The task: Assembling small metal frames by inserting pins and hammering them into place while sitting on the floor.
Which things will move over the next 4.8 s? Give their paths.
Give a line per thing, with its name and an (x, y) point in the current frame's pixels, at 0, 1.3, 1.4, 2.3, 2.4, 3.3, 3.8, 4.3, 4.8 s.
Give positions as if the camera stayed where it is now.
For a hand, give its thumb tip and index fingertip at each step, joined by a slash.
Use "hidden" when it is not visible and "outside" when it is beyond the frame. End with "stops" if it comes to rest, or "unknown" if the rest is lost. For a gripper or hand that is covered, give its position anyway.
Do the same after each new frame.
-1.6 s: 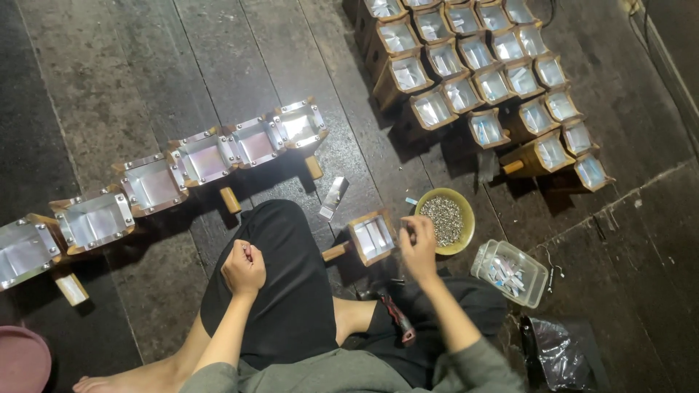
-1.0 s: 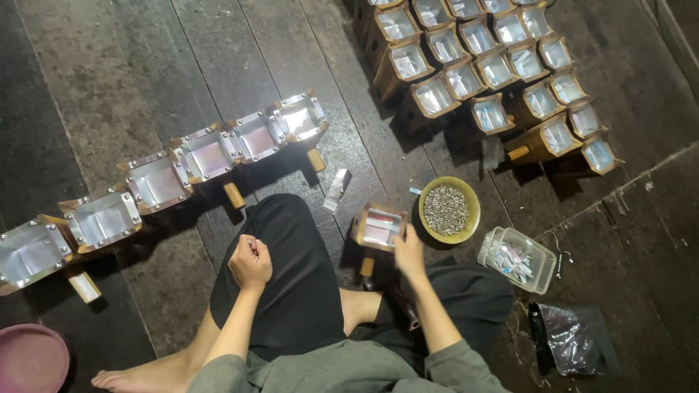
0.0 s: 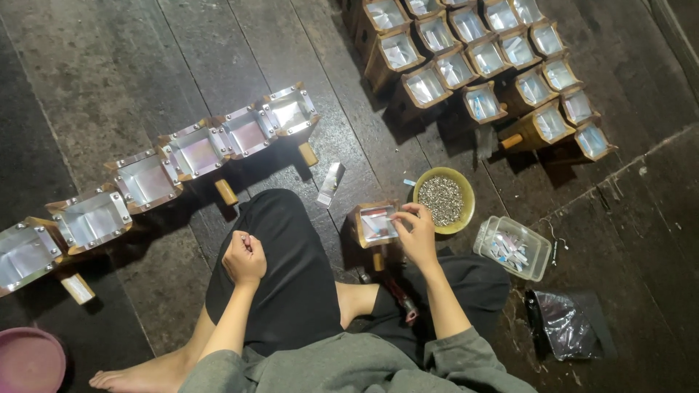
right hand: (394, 223)/(392, 219) (381, 247)/(382, 242) (381, 246)/(382, 242) (382, 244)/(384, 239) (381, 245)/(384, 239) (380, 243)/(382, 239) (401, 243)/(404, 232) (396, 237)/(415, 224) (377, 239)/(395, 237)

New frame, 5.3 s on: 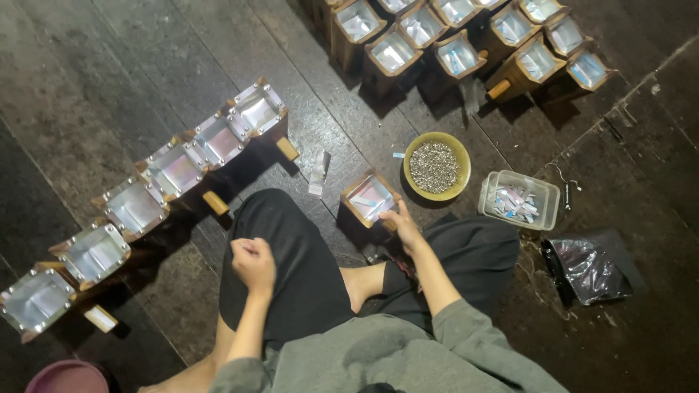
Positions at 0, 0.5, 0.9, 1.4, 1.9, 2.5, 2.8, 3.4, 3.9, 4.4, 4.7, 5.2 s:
wooden box with metal lining and peg handle: (370, 200) (369, 192) (370, 189) (369, 189) (369, 188) (370, 191) (360, 189) (364, 178) (374, 193) (373, 200) (376, 205) (382, 195)
left hand: (258, 240)/(258, 248) (383, 216)/(377, 207) (380, 215)/(373, 209) (379, 214)/(371, 206) (378, 215)/(371, 206) (379, 217)/(372, 210) (363, 214)/(357, 205) (371, 193)/(363, 186) (388, 211)/(376, 198) (386, 192)/(389, 192) (393, 188)/(398, 183) (393, 179)/(397, 179)
right hand: (382, 210)/(397, 194) (377, 208)/(390, 194) (379, 204)/(388, 193) (378, 205)/(385, 195) (378, 205)/(385, 194) (380, 205)/(386, 196) (374, 201)/(373, 191) (367, 181)/(355, 176) (393, 201)/(381, 196) (389, 206)/(385, 192) (390, 213)/(393, 200) (389, 211)/(394, 204)

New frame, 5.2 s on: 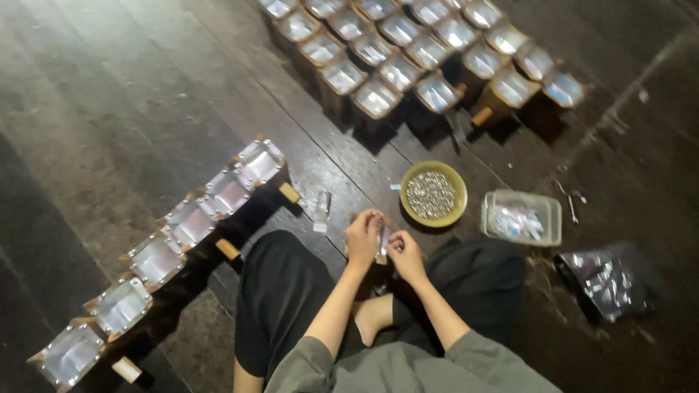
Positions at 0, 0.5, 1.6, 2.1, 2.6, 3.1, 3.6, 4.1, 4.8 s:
claw hammer with red and black handle: (394, 293) (394, 293) (394, 293) (399, 283) (406, 290) (408, 242) (414, 244) (416, 284) (400, 297)
left hand: (377, 215)/(381, 215) (379, 218)/(381, 218) (382, 221)/(380, 218) (383, 222)/(381, 218) (382, 225)/(382, 219) (383, 225)/(384, 222) (385, 224)/(385, 222) (381, 233)/(373, 207) (382, 231)/(371, 215)
right hand: (385, 246)/(390, 239) (379, 243)/(382, 239) (380, 239)/(383, 235) (397, 298)/(406, 278) (413, 310)/(406, 291) (411, 265)/(412, 243) (412, 268)/(415, 246) (416, 296)/(410, 290) (384, 222)/(382, 218)

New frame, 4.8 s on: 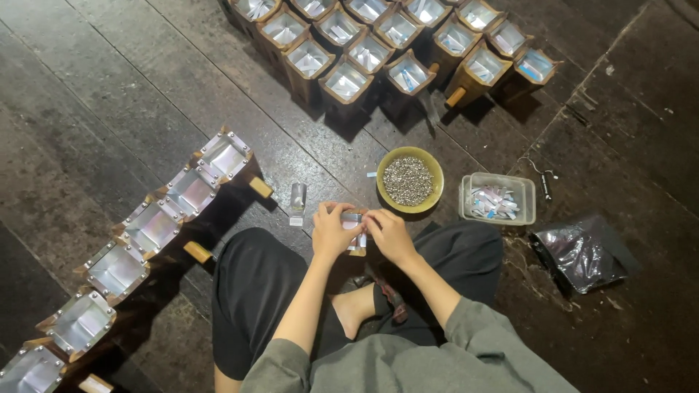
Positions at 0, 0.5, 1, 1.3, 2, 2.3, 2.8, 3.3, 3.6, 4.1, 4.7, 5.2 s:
claw hammer with red and black handle: (389, 297) (389, 297) (389, 297) (389, 297) (389, 297) (389, 297) (383, 286) (410, 262) (395, 250) (399, 250) (415, 269) (403, 282)
left hand: (365, 227)/(352, 212) (365, 228)/(351, 211) (364, 227)/(350, 212) (364, 227)/(350, 212) (364, 226)/(351, 211) (364, 227)/(350, 212) (364, 227)/(351, 210) (364, 231)/(347, 211) (364, 232)/(347, 212) (363, 236)/(346, 210) (336, 225)/(330, 205) (387, 222)/(391, 226)
right hand: (367, 220)/(365, 215) (413, 187)/(409, 183) (400, 202)/(401, 201) (398, 197)/(398, 200) (368, 219)/(369, 224) (367, 218)/(369, 224) (375, 304)/(391, 292) (408, 286)/(412, 269) (394, 267)/(400, 248) (393, 265)/(397, 249) (411, 289)/(413, 271) (398, 281)/(404, 282)

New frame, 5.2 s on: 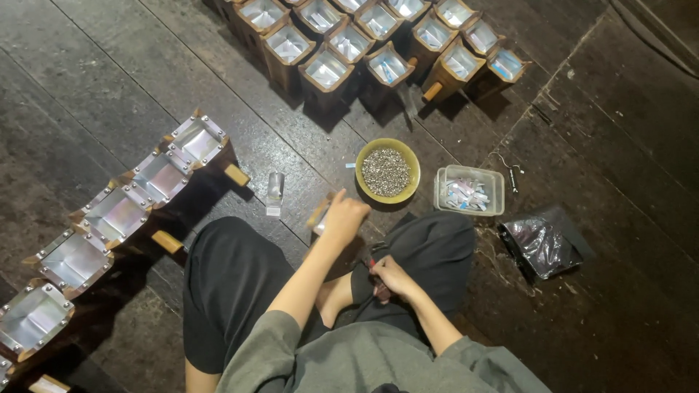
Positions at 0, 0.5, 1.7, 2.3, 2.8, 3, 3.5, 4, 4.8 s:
wooden box with metal lining and peg handle: (331, 216) (336, 226) (336, 226) (336, 226) (336, 226) (336, 226) (341, 229) stops
claw hammer with red and black handle: (375, 271) (377, 274) (370, 271) (338, 243) (338, 246) (370, 241) (386, 260) (377, 262) (377, 262)
left hand: (360, 212)/(364, 216) (369, 249)/(372, 230) (312, 225)/(315, 222) (313, 225)/(318, 224) (314, 226)/(318, 224) (314, 227)/(319, 223) (325, 227)/(318, 215) (322, 224)/(318, 222) (311, 222)/(312, 223)
right hand: (370, 270)/(375, 272) (386, 232)/(379, 226) (373, 284)/(373, 277) (348, 269)/(346, 241) (348, 268)/(344, 240) (370, 265)/(374, 238) (382, 264)/(384, 258) (394, 191)/(391, 188) (389, 185)/(391, 189)

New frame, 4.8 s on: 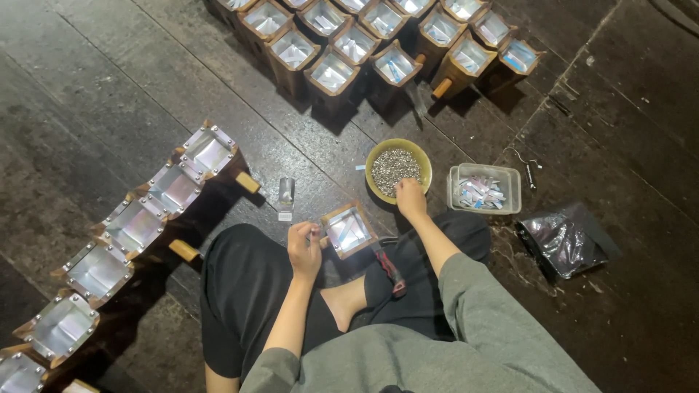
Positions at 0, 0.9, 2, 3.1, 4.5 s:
claw hammer with red and black handle: (388, 267) (388, 267) (388, 267) (383, 266) (352, 240)
left hand: (317, 228)/(317, 228) (314, 224)/(315, 223) (340, 234)/(329, 233) (339, 231)/(326, 230) (356, 255)/(323, 232)
right hand: (397, 186)/(400, 190) (341, 224)/(334, 217) (334, 225)/(337, 226) (380, 278)/(384, 272) (356, 262)/(356, 239)

